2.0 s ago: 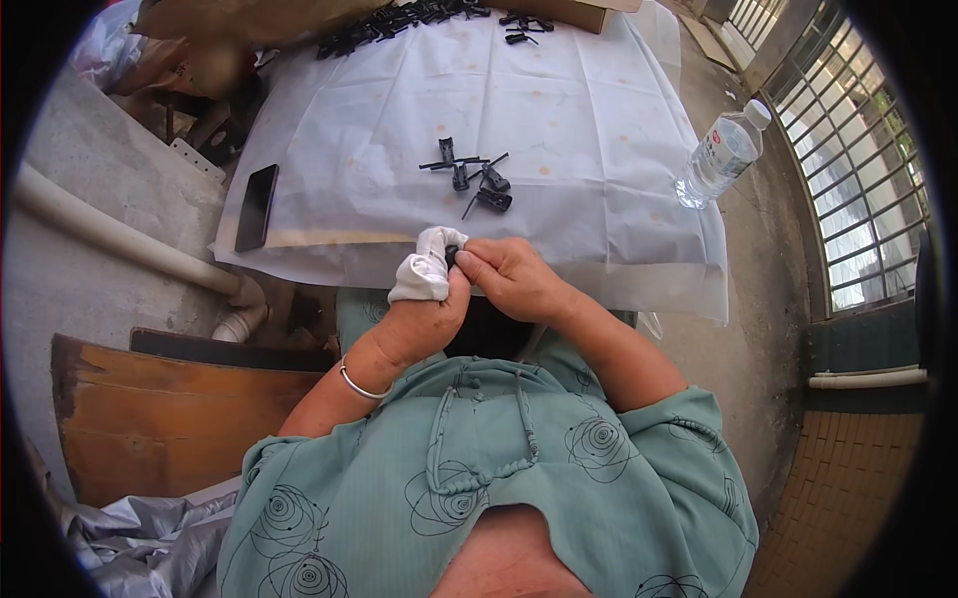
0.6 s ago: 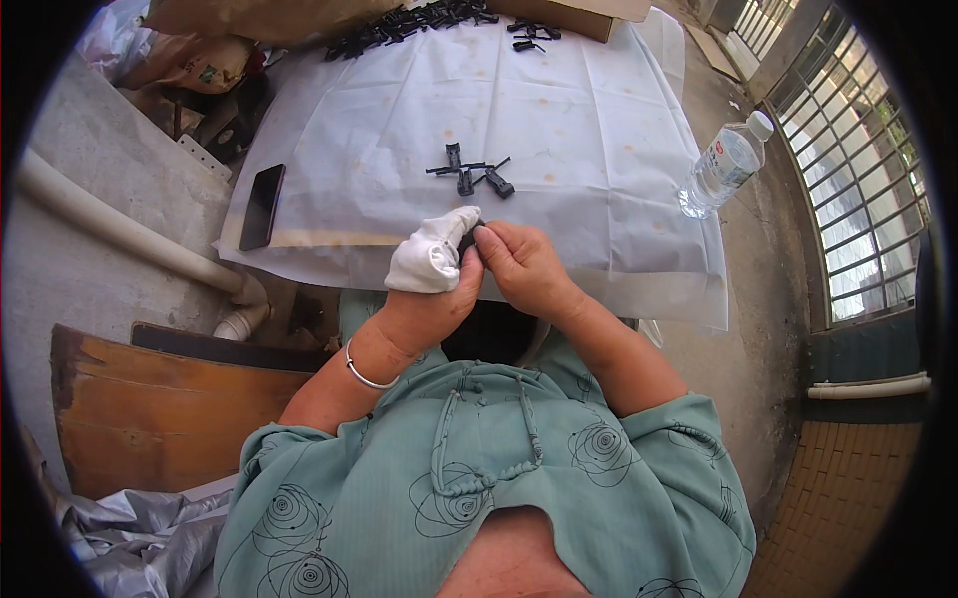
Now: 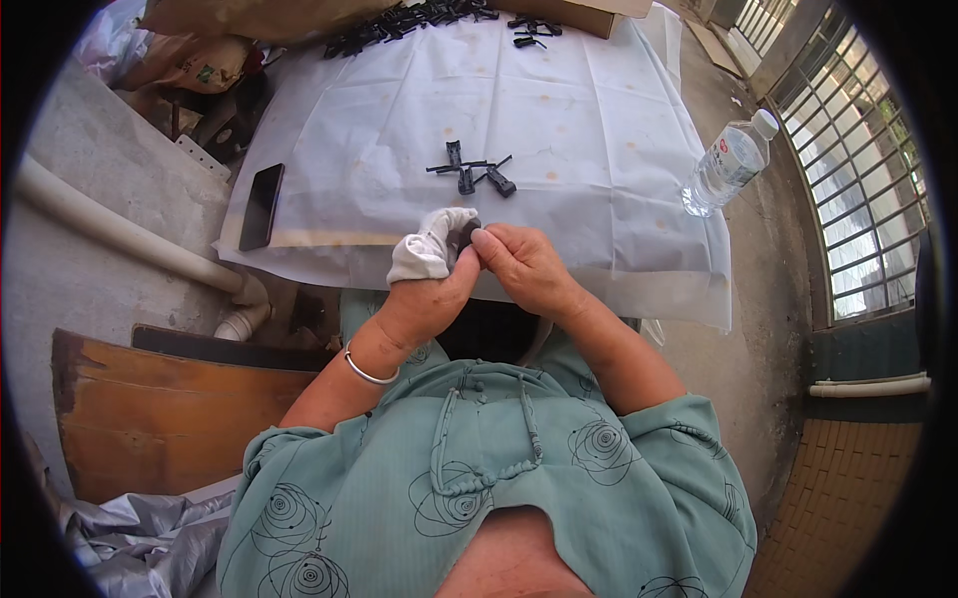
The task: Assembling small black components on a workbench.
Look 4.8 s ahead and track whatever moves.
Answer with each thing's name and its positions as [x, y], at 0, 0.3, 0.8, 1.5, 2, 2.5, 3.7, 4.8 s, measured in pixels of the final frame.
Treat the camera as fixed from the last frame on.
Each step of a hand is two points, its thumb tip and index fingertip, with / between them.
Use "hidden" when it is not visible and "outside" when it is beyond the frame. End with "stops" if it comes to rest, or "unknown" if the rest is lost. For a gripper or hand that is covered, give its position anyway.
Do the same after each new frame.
black plastic clip: [467, 235] [446, 219] [462, 240] hidden hidden hidden hidden hidden
black plastic clip: [500, 182] [500, 182] [500, 182] [513, 181] [474, 220] [465, 236] [462, 233] [452, 254]
left hand: [476, 246]/[469, 218] [453, 226]/[456, 204] [466, 253]/[475, 229] [438, 222]/[452, 218] [468, 233]/[473, 213] [471, 245]/[472, 219] [465, 245]/[461, 215] [446, 256]/[448, 224]
right hand: [473, 239]/[471, 254] [488, 245]/[489, 234] [473, 240]/[485, 254] [519, 199]/[528, 186] [468, 236]/[479, 224] [475, 234]/[483, 252] [473, 234]/[469, 252] [468, 227]/[485, 238]

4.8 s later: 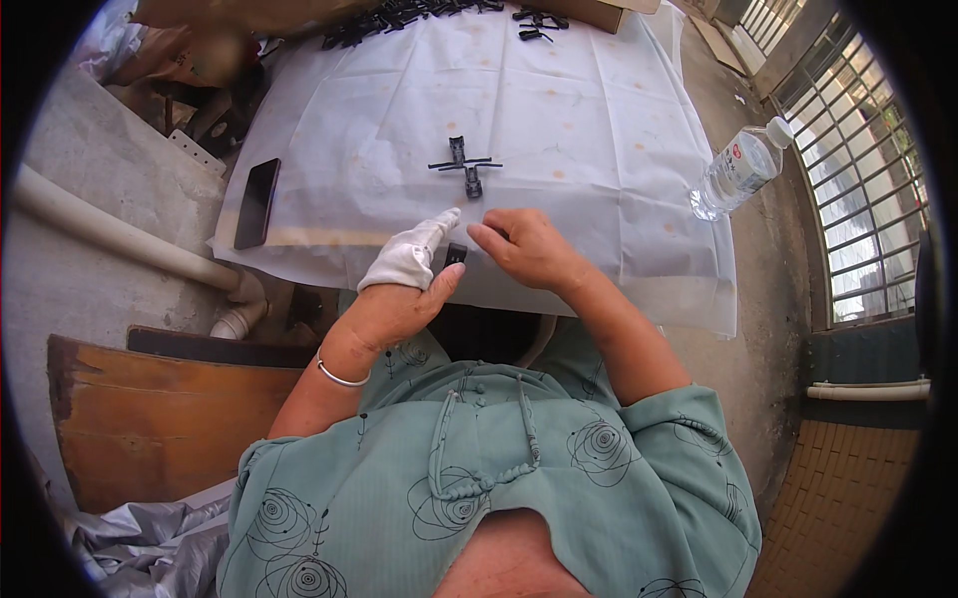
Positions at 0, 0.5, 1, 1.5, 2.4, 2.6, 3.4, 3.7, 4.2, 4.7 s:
black plastic clip: [473, 182] [476, 246] [479, 256] [468, 246] [437, 226] [446, 237] [459, 239] [445, 251] hidden hidden
black plastic clip: [457, 149] [457, 149] [457, 149] [457, 149] [457, 149] [457, 149] [457, 149] [457, 149] [461, 159] [472, 215]
left hand: [448, 257]/[450, 224] [452, 242]/[465, 209] [474, 253]/[483, 224] [473, 255]/[472, 221] [446, 233]/[445, 201] [451, 245]/[458, 207] [461, 255]/[468, 231] [454, 264]/[458, 239] [439, 201]/[432, 170] [475, 232]/[478, 199]
right hand: [471, 226]/[487, 237] [486, 253]/[495, 236] [481, 222]/[498, 223] [474, 238]/[476, 256] [481, 260]/[480, 251] [488, 249]/[487, 243] [466, 243]/[476, 255] [453, 247]/[463, 266] [486, 187]/[490, 185] [486, 199]/[495, 217]

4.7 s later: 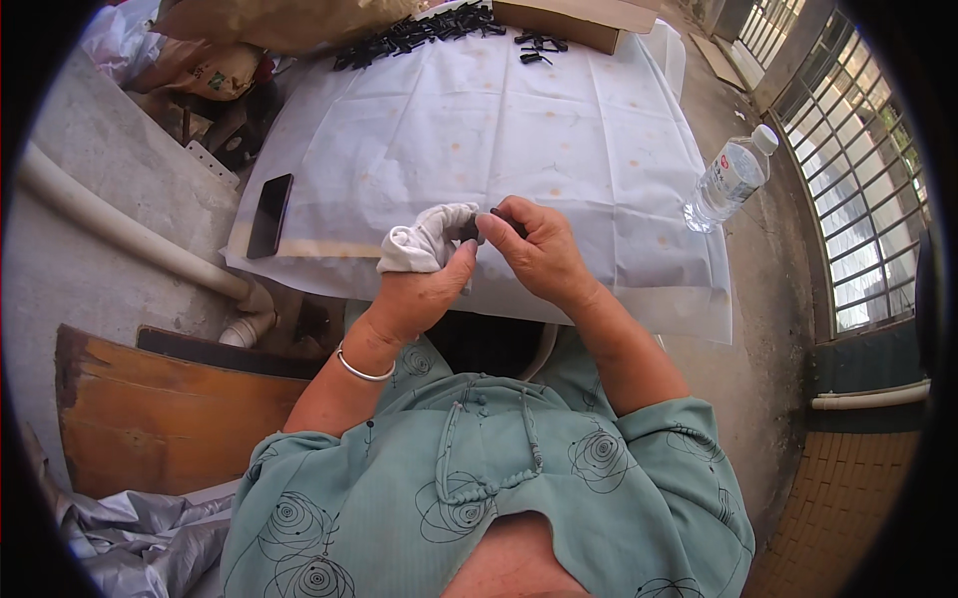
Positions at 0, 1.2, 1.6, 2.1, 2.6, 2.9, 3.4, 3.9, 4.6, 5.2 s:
black plastic clip: [470, 230] [464, 264] [477, 257] [470, 231] hidden hidden hidden hidden hidden hidden
handful of black plastic clips: hidden hidden hidden hidden [352, 47] [352, 47] [390, 45] [486, 125] [459, 233] [459, 233]
handful of black plastic clips: hidden hidden hidden hidden [407, 28] [407, 28] [407, 28] [407, 28] [478, 29] [506, 83]
left hand: [474, 247]/[477, 217] [470, 273]/[483, 241] [469, 269]/[490, 246] [472, 249]/[478, 222] [477, 345]/[501, 313] [357, 121]/[338, 94] [394, 49]/[368, 36] [466, 128]/[477, 114] [451, 25]/[441, 27] [555, 58]/[541, 32]
right hand: [485, 217]/[493, 234] [482, 261]/[487, 263] [483, 253]/[488, 262] [477, 237]/[483, 251] [550, 212]/[562, 226] [599, 131]/[606, 137] [598, 151]/[597, 151] [583, 146]/[585, 147] [574, 158]/[575, 158] [570, 157]/[573, 156]

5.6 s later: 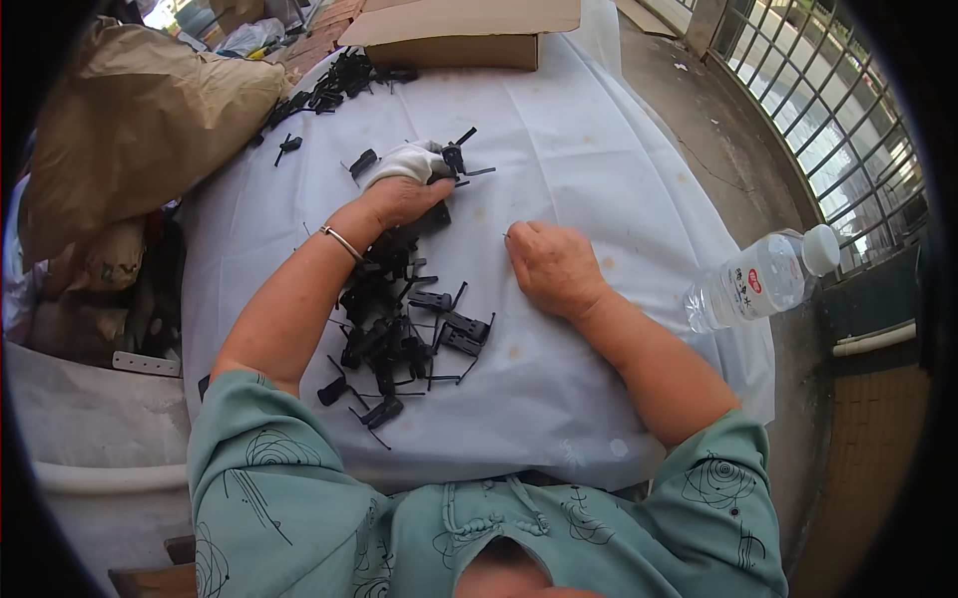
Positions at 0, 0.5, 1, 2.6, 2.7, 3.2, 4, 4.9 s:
small bunch of black plastic clips: [442, 161] [448, 305] hidden hidden hidden hidden hidden hidden
black plastic clip: hidden hidden [444, 395] [425, 510] [421, 508] [422, 515] hidden hidden
black plastic clip: hidden hidden hidden hidden hidden hidden [413, 434] [413, 516]
left hand: [446, 183]/[445, 177] [439, 303]/[447, 296] [401, 392]/[404, 368] [437, 513]/[420, 496] [435, 517]/[416, 493] [436, 530]/[437, 505] [437, 519]/[435, 493] [395, 504]/[409, 494]
right hand: [511, 246]/[518, 247] [513, 302]/[516, 295] [471, 386]/[481, 384] [431, 505]/[449, 500] [441, 511]/[452, 502] [437, 515]/[442, 507] [418, 450]/[423, 435] [433, 516]/[418, 505]

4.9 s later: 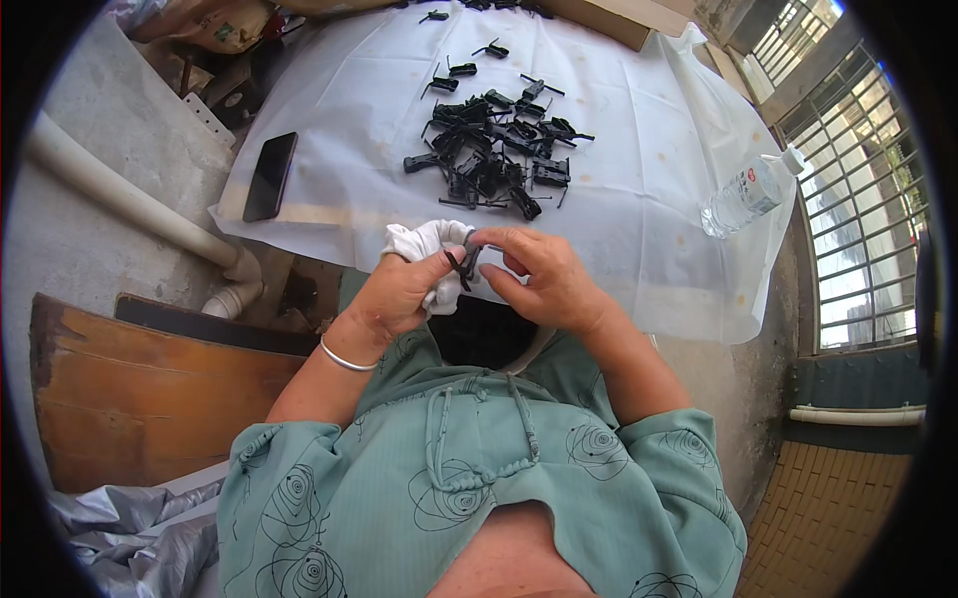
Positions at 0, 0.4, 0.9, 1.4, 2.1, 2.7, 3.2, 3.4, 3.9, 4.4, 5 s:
black plastic clip: [465, 265] [484, 243] [475, 253] [478, 249] [480, 256] hidden hidden hidden hidden hidden hidden
black plastic clip: [524, 203] [524, 203] [524, 203] [524, 203] [524, 203] [527, 201] [505, 236] [507, 237] [501, 243] [485, 252] [486, 252]
left hand: [456, 246]/[473, 241] [481, 261]/[485, 238] [476, 255]/[479, 230] [478, 256]/[488, 223] [487, 271]/[498, 247] [481, 255]/[498, 218] [494, 247]/[502, 221] [493, 244]/[501, 223] [495, 257]/[497, 230] [488, 262]/[487, 231] [483, 263]/[499, 236]
right hand: [485, 270]/[485, 245] [496, 240]/[508, 251] [482, 249]/[484, 264] [504, 260]/[508, 252] [497, 257]/[504, 270] [528, 209]/[543, 203] [505, 278]/[510, 240] [497, 270]/[508, 256] [506, 252]/[510, 265] [491, 249]/[482, 266] [503, 258]/[507, 251]

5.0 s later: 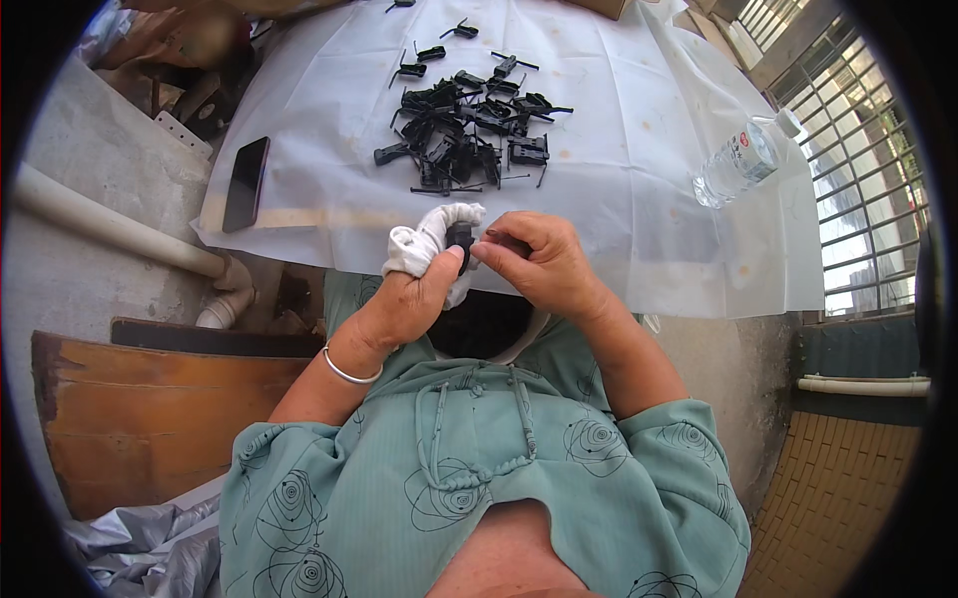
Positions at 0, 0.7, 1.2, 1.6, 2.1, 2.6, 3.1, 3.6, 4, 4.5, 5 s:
black plastic clip: [436, 176] [436, 176] [465, 206] [486, 221] [470, 231] [463, 239] [452, 246] hidden hidden hidden hidden
black plastic clip: hidden hidden hidden [444, 175] [444, 175] [444, 175] [444, 175] [456, 201] [466, 216] [461, 231] [431, 209]
left hand: [459, 253]/[476, 223] [475, 268]/[483, 236] [468, 216]/[461, 188] [478, 240]/[488, 211] [472, 243]/[469, 213] [462, 254]/[480, 225] [460, 262]/[464, 233] [437, 205]/[431, 184] [465, 226]/[470, 206] [464, 237]/[469, 209] [443, 221]/[446, 194]
right hand: [481, 246]/[485, 239] [480, 247]/[489, 262] [503, 239]/[505, 235] [480, 211]/[492, 216] [475, 230]/[479, 248] [479, 248]/[480, 233] [459, 245]/[471, 259] [473, 239]/[481, 235] [470, 243]/[472, 235] [473, 226]/[477, 244] [481, 248]/[479, 236]

